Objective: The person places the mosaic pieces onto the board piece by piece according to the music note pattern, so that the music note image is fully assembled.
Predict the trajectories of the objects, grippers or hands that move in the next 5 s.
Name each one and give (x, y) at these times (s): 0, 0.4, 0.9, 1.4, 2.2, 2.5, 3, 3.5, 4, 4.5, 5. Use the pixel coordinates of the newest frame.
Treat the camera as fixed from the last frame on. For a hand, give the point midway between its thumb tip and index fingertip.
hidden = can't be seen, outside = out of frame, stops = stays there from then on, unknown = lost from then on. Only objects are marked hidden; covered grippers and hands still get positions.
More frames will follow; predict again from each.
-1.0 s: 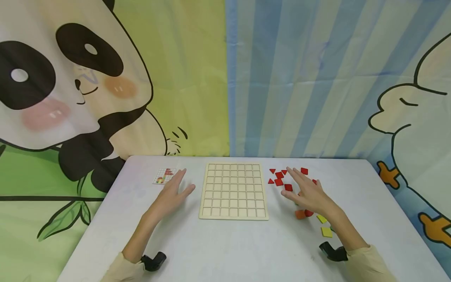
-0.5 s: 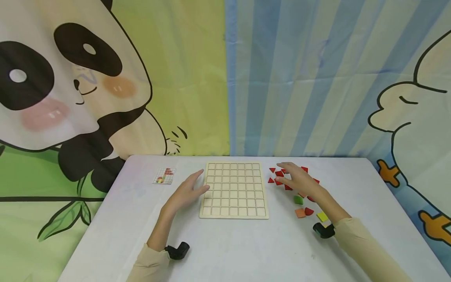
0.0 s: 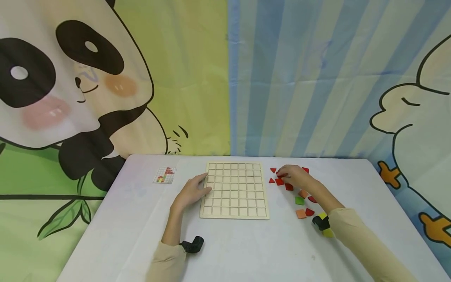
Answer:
red square tile: (280, 175) (280, 175) (279, 170) (250, 167) (234, 166) stops
right hand: (278, 180) (279, 178) (277, 174) (248, 170) (236, 169) (234, 170) (231, 166) (243, 209) (263, 234) (282, 199) (289, 195)

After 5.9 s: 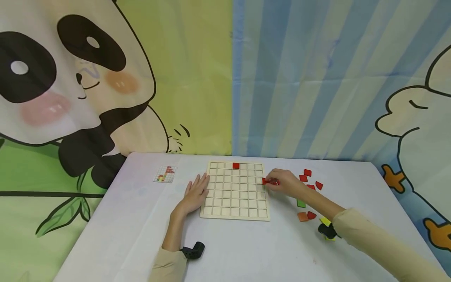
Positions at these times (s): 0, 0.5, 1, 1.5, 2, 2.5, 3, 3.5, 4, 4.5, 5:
red square tile: (266, 181) (237, 173) stops
red square tile: (282, 182) (282, 182) (282, 182) (282, 182) (282, 182) (281, 183) (281, 183) (281, 182) (268, 176) (236, 182) (237, 180)
right hand: (265, 186) (235, 178) (234, 174) (233, 177) (241, 221) (271, 200) (279, 187) (278, 186) (264, 181) (233, 186) (234, 183)

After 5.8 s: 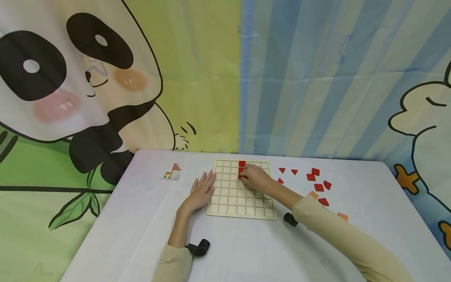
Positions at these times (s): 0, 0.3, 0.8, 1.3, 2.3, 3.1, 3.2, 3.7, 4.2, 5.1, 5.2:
red square tile: (315, 172) (315, 172) (315, 172) (315, 172) (316, 169) (256, 175) (254, 173) (252, 173) (249, 170) stops
right hand: (239, 179) (240, 180) (268, 217) (303, 214) (314, 172) (254, 178) (253, 177) (251, 175) (247, 173) (276, 190) (285, 187)

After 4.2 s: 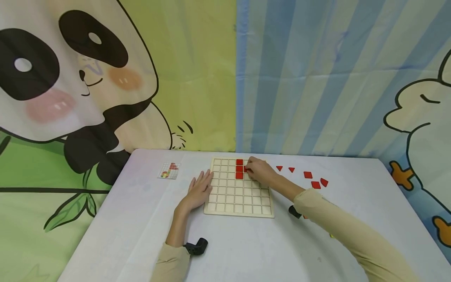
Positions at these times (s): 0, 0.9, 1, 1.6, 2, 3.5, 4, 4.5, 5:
red square tile: (308, 175) (308, 175) (308, 175) (307, 174) (307, 174) (246, 176) stops
right hand: (244, 172) (273, 188) (282, 185) (306, 179) (306, 180) (246, 180) stops

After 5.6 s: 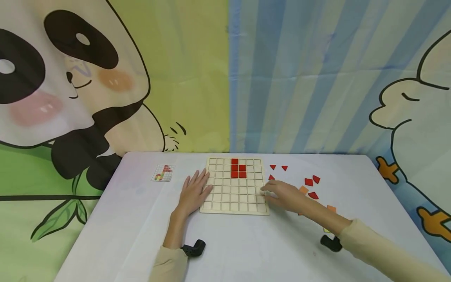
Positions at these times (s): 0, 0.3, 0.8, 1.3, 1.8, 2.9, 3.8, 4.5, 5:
red square tile: (309, 182) (309, 182) (309, 182) (308, 182) (269, 181) (250, 175) stops
right hand: (262, 195) (291, 208) (307, 186) (307, 187) (269, 185) (249, 178) (262, 218) (291, 219) (306, 209)

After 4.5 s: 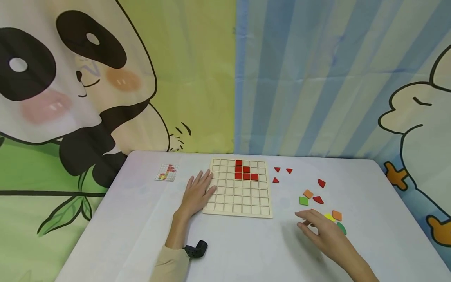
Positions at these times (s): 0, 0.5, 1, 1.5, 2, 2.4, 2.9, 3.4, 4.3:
small red triangle tile: (289, 171) (289, 171) (289, 171) (289, 169) (287, 161) (252, 159) (248, 162) stops
right hand: (295, 223) (311, 213) (306, 183) (287, 173) (283, 164) (250, 162) (245, 165) (242, 166) (269, 175)

